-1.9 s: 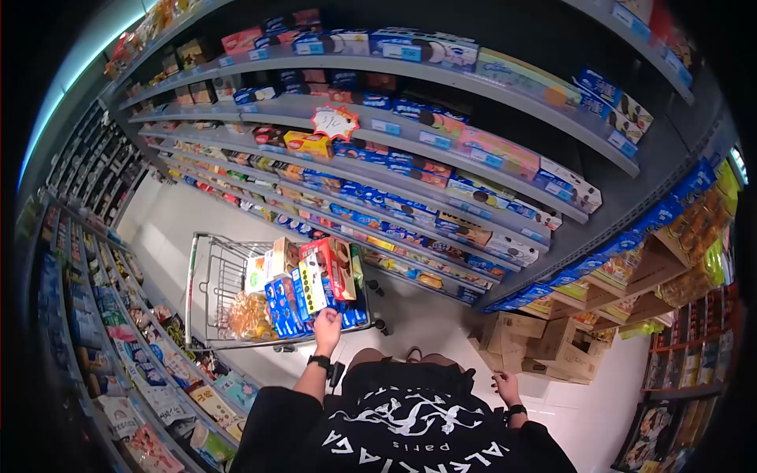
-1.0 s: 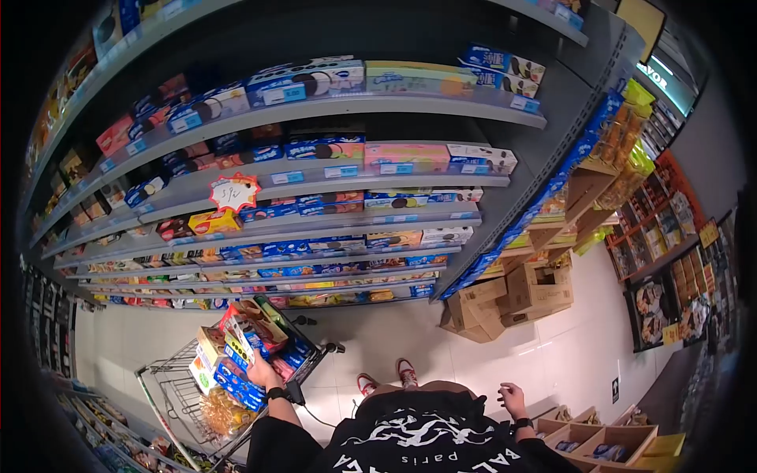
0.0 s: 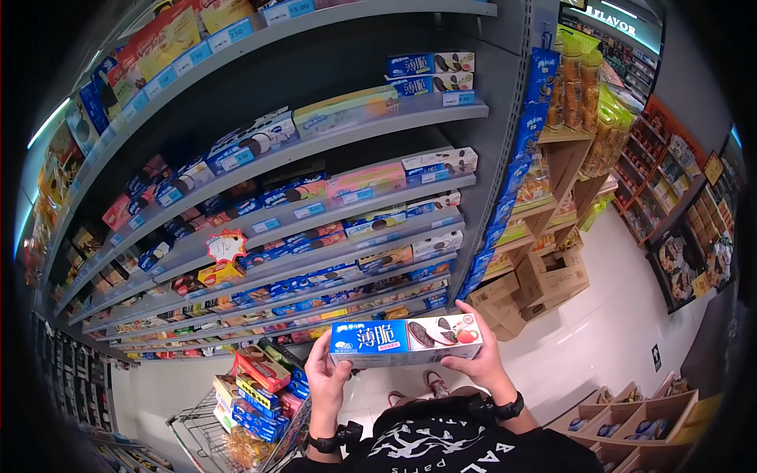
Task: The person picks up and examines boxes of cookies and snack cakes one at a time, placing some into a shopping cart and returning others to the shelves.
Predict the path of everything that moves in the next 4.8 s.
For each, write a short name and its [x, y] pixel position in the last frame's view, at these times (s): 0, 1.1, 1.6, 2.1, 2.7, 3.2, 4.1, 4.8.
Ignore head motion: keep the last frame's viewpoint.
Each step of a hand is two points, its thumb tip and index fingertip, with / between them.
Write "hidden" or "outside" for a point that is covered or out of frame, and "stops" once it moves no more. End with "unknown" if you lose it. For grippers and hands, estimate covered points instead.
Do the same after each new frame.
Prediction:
blue and white Oreo Thins box: [406, 338] [452, 337] [452, 335] [438, 338] [438, 339] [431, 342] [435, 358] [470, 326]
left hand: [347, 362]/[331, 326] [406, 371]/[382, 328] [408, 361]/[378, 320] [392, 353]/[394, 355] [403, 366]/[382, 327] [406, 363]/[379, 324] [447, 390]/[427, 341] [443, 339]/[439, 319]
right hand: [437, 363]/[458, 304] [486, 355]/[509, 284] [499, 340]/[506, 282] [503, 308]/[483, 316] [501, 323]/[489, 295] [485, 341]/[487, 307] [463, 335]/[445, 343] [536, 317]/[530, 294]

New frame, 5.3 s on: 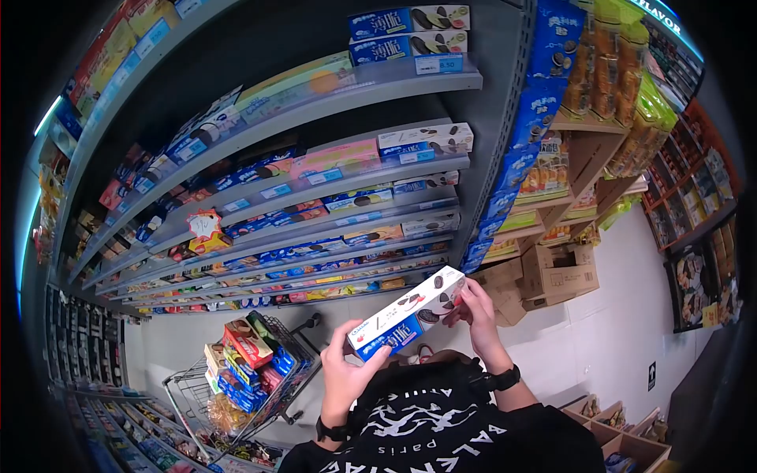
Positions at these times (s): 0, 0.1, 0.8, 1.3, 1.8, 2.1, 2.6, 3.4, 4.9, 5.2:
blue and white Oreo Thins box: [407, 315] [405, 310] [409, 212] [421, 202] [423, 197] [424, 195] stops
blue and green Oreo box: [238, 365] [238, 365] [238, 365] [238, 365] [238, 365] [238, 365] [238, 365] [242, 365] [306, 415] [312, 417]
left hand: [386, 349]/[362, 324] [387, 341]/[363, 319] [384, 228]/[369, 211] [409, 202]/[395, 194] [378, 233]/[373, 215] [357, 322]/[347, 310] [314, 387]/[303, 377] [246, 375]/[260, 375] [268, 422]/[259, 392] [273, 421]/[267, 391]
right hand: [467, 290]/[452, 281] [459, 284]/[447, 277] [442, 207]/[450, 203] [436, 199]/[435, 188] [437, 224]/[435, 214] [432, 267]/[428, 257] [376, 339]/[376, 329] [341, 411]/[348, 399] [350, 436]/[352, 404] [343, 439]/[356, 412]

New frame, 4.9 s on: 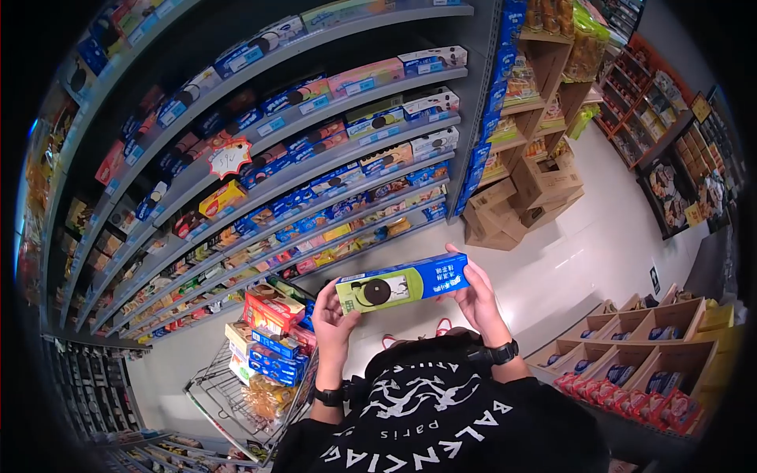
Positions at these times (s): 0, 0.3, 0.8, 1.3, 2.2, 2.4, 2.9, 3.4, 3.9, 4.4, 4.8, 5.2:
blue and green Oreo box: [402, 284] [409, 285] [410, 286] [398, 277] [430, 283] [449, 274] [457, 290] [478, 275] [462, 240] [398, 225] [395, 184] [386, 167]
left hand: [361, 310]/[340, 279] [367, 306]/[348, 277] [376, 309]/[351, 279] [417, 322]/[399, 297] [394, 303]/[378, 290] [429, 315]/[399, 290] [445, 319]/[412, 297] [456, 306]/[429, 274] [456, 279]/[435, 252] [427, 237]/[408, 223] [356, 185]/[348, 183] [356, 177]/[347, 178]
right hand: [467, 266]/[449, 247] [462, 274]/[458, 249] [450, 288]/[452, 256] [422, 334]/[415, 275] [490, 259]/[482, 238] [512, 246]/[488, 237] [498, 272]/[485, 252] [510, 265]/[506, 232] [480, 233]/[484, 204] [443, 256]/[425, 224] [439, 190]/[433, 179] [421, 150]/[422, 154]

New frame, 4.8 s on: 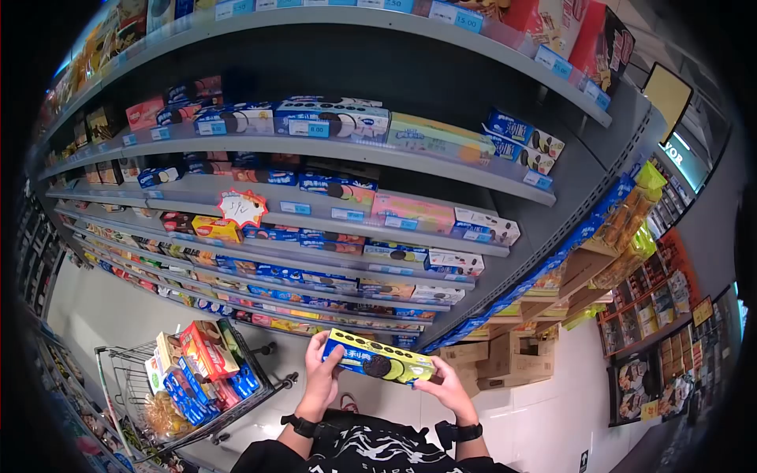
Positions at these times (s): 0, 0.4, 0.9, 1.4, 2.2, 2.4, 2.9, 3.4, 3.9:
blue and green Oreo box: [378, 358] [381, 319] [394, 273] [395, 266] [396, 256] stops
blue and pink Oreo box: hidden hidden hidden hidden [188, 393] [188, 393] [188, 393] [186, 393] [174, 388]
left hand: [341, 346]/[335, 333] [348, 313]/[339, 304] [364, 278]/[354, 265] [365, 262]/[360, 260] [283, 303]/[274, 289] [276, 364]/[267, 351] [225, 416]/[208, 414] [204, 411]/[191, 412] [184, 397]/[182, 398]
right hand: [416, 382]/[417, 364] [422, 321]/[420, 321] [429, 278]/[433, 270] [419, 269]/[430, 263] [403, 294]/[401, 292] [394, 323]/[392, 321] [359, 369]/[358, 365] [333, 426]/[333, 421] [340, 448]/[340, 444]

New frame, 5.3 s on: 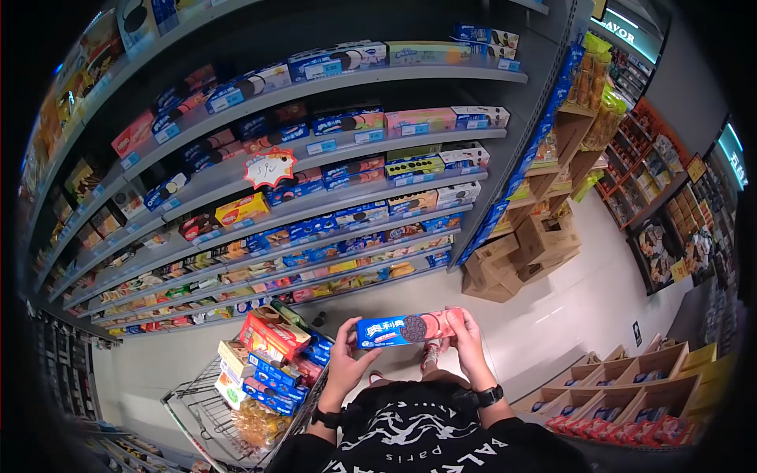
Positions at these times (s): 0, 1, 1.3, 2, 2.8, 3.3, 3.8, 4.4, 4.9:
blue and pink Oreo box: [410, 328] [442, 308] [447, 289] [472, 239] [469, 249] [486, 230] [430, 220] [396, 205] [351, 180]
left hand: [380, 350]/[358, 320] [410, 336]/[397, 299] [400, 309]/[408, 282] [460, 288]/[437, 275] [465, 262]/[437, 242] [473, 258]/[442, 231] [451, 246]/[446, 221] [386, 219]/[358, 206] [331, 190]/[316, 176]
right hand: [451, 315]/[446, 310] [486, 307]/[484, 282] [481, 293]/[481, 269] [528, 219]/[489, 203] [511, 259]/[504, 232] [521, 230]/[511, 210] [464, 239]/[445, 213] [429, 196]/[422, 187] [380, 184]/[382, 167]

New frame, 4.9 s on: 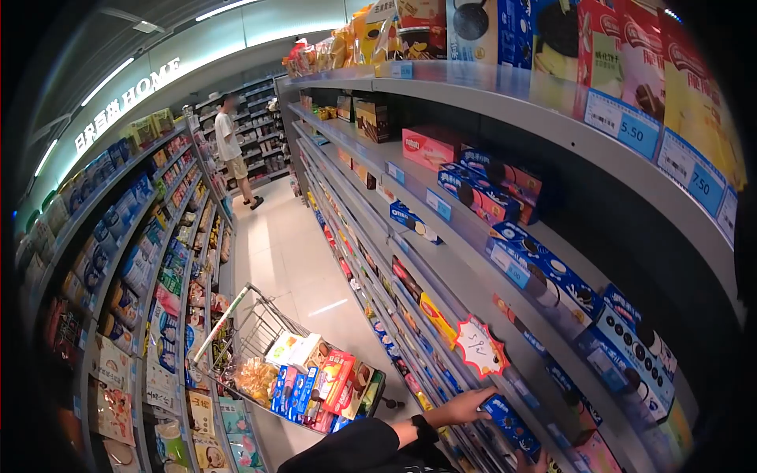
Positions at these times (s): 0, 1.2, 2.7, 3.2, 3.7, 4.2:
blue and pale yellow Oreo box: [306, 394] [306, 394] [298, 395] outside outside outside
left hand: [489, 417]/[501, 392] outside [299, 405]/[307, 414] outside outside outside
right hand: [519, 453]/[541, 444] outside outside outside outside unknown

